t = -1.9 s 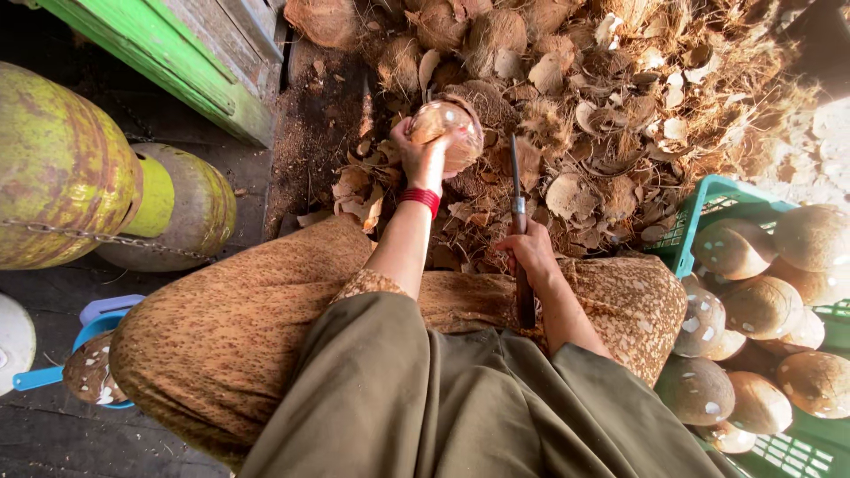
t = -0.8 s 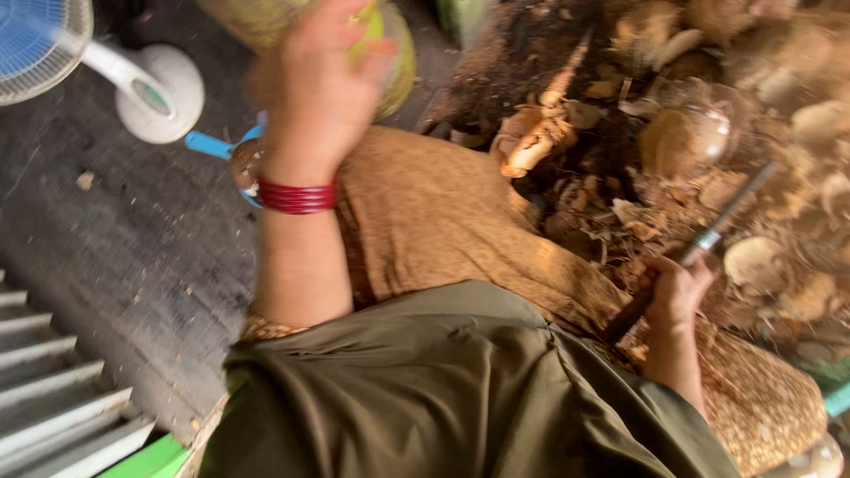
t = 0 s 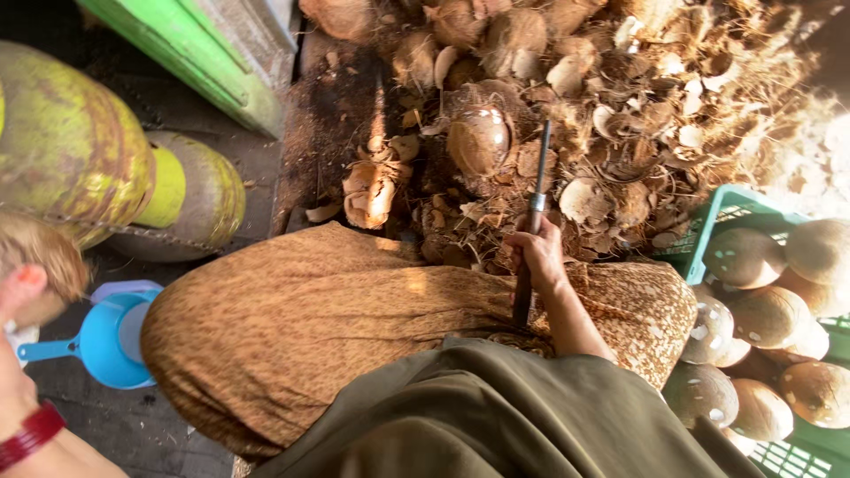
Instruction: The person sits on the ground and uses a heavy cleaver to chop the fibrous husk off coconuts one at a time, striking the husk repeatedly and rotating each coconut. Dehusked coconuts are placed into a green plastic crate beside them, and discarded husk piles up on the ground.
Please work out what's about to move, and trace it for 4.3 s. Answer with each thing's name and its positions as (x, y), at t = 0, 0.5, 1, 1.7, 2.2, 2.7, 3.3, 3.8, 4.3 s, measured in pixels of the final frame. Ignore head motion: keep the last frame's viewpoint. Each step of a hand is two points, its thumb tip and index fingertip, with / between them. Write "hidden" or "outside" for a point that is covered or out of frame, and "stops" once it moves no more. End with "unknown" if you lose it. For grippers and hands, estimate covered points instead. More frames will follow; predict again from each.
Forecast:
cleaver with wooden handle: (535, 215) (554, 223) (581, 219) (571, 212) (565, 214) (563, 211) (593, 197) (596, 208) (556, 216)
coconut with partial shell: (478, 139) (478, 139) (478, 137) (369, 187) (397, 119) (455, 36) (57, 336) (121, 352) (104, 359)
white-spotted coconut: (35, 266) (561, 138) (547, 154) stops
left hand: (78, 291)/(52, 270) (570, 177)/(551, 114) (495, 173)/(486, 103) (396, 200)/(339, 173) (380, 142)/(339, 112) (434, 68)/(455, 41) (116, 337)/(8, 300) (159, 332)/(81, 283) (497, 171)/(531, 85)
right hand: (509, 236)/(520, 228) (518, 241)/(533, 239) (545, 234)/(554, 233) (540, 234)/(550, 229) (534, 234)/(543, 232) (536, 234)/(545, 234) (561, 217)/(567, 214) (558, 224)/(570, 228) (530, 242)/(540, 237)

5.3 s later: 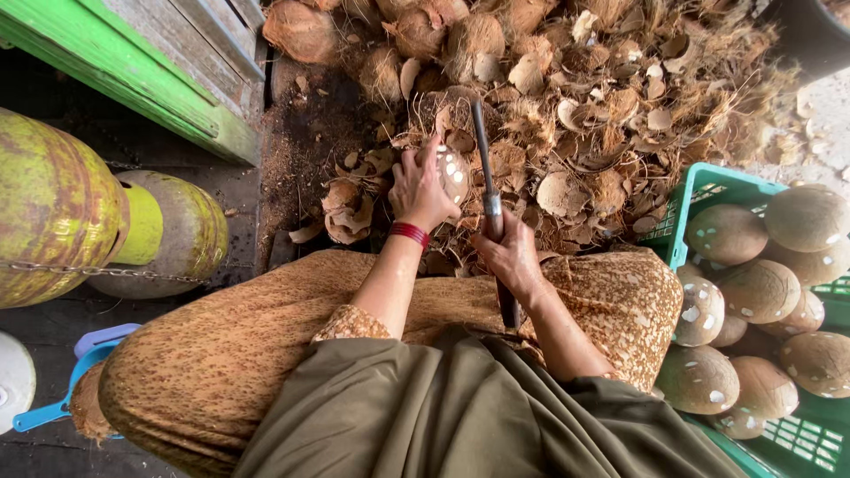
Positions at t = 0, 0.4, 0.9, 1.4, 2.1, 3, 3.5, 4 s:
cleaver with wooden handle: (493, 208) (513, 216) (499, 224) (481, 218) (482, 222) (484, 216) (491, 223) (523, 182)
white-spotted coconut: (441, 177) (439, 177) (441, 175) (438, 175) (429, 180) (430, 175) (424, 183) (435, 174)
left hand: (453, 215)/(435, 139) (457, 215)/(431, 146) (455, 212)/(430, 145) (459, 205)/(424, 145) (448, 211)/(427, 149) (451, 214)/(424, 135) (439, 221)/(426, 158) (457, 212)/(425, 147)
right hand: (483, 237)/(488, 235) (490, 242)/(496, 238) (480, 249)/(488, 246) (478, 231)/(483, 227) (463, 257)/(471, 248) (472, 249)/(480, 244) (474, 250)/(483, 247) (487, 220)/(499, 224)

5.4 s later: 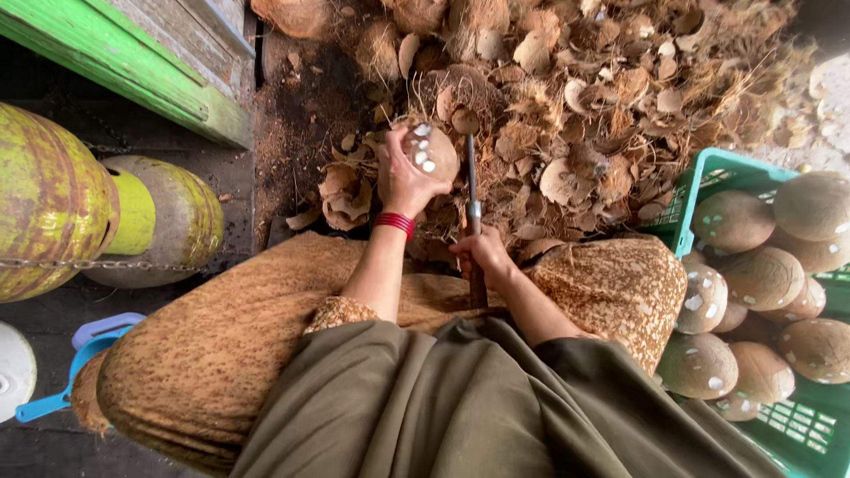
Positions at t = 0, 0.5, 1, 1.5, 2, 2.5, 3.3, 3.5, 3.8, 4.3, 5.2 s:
cleaver with wooden handle: (474, 215) (499, 193) (500, 175) (498, 199) (496, 201) (475, 203) (477, 208) (483, 194) (482, 191) (504, 176) (490, 200)
left hand: (451, 187)/(408, 131) (461, 190)/(429, 118) (456, 196)/(437, 127) (456, 195)/(433, 120) (449, 195)/(428, 115) (448, 195)/(418, 118) (438, 199)/(404, 116) (454, 190)/(417, 116) (458, 193)/(439, 118) (444, 189)/(409, 129) (447, 189)/(430, 124)
right hand: (451, 244)/(462, 241) (479, 214)/(487, 213) (482, 214)/(492, 214) (482, 229)/(488, 225) (470, 228)/(481, 223) (460, 240)/(469, 234) (459, 238)/(466, 233) (471, 235)/(478, 230) (471, 224)/(479, 217) (470, 211)/(482, 221) (465, 223)/(476, 218)

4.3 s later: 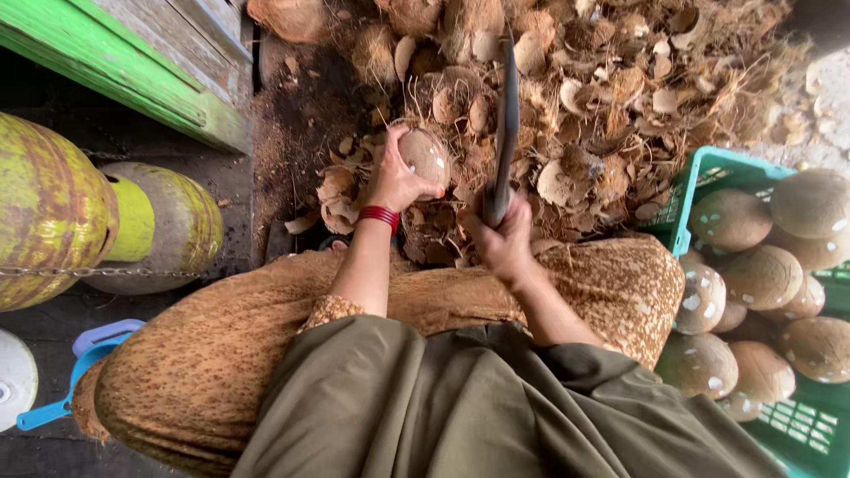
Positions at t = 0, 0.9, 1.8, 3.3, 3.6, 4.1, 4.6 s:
cleaver with wooden handle: (501, 179) (487, 203) (510, 198) (477, 217) (522, 201) (480, 194) hidden
white-spotted coconut: (420, 161) (424, 158) (422, 154) (414, 177) (418, 174) (652, 243) (793, 357)
left hand: (442, 193)/(407, 133) (445, 193)/(427, 128) (441, 180)/(396, 123) (430, 186)/(384, 151) (412, 191)/(402, 150) (652, 252)/(646, 196) (571, 166)/(545, 120)
right hand: (468, 215)/(479, 224) (464, 227)/(474, 221) (489, 223)/(493, 221) (467, 250)/(472, 245) (503, 223)/(510, 219) (482, 221)/(476, 203) (492, 216)/(494, 208)

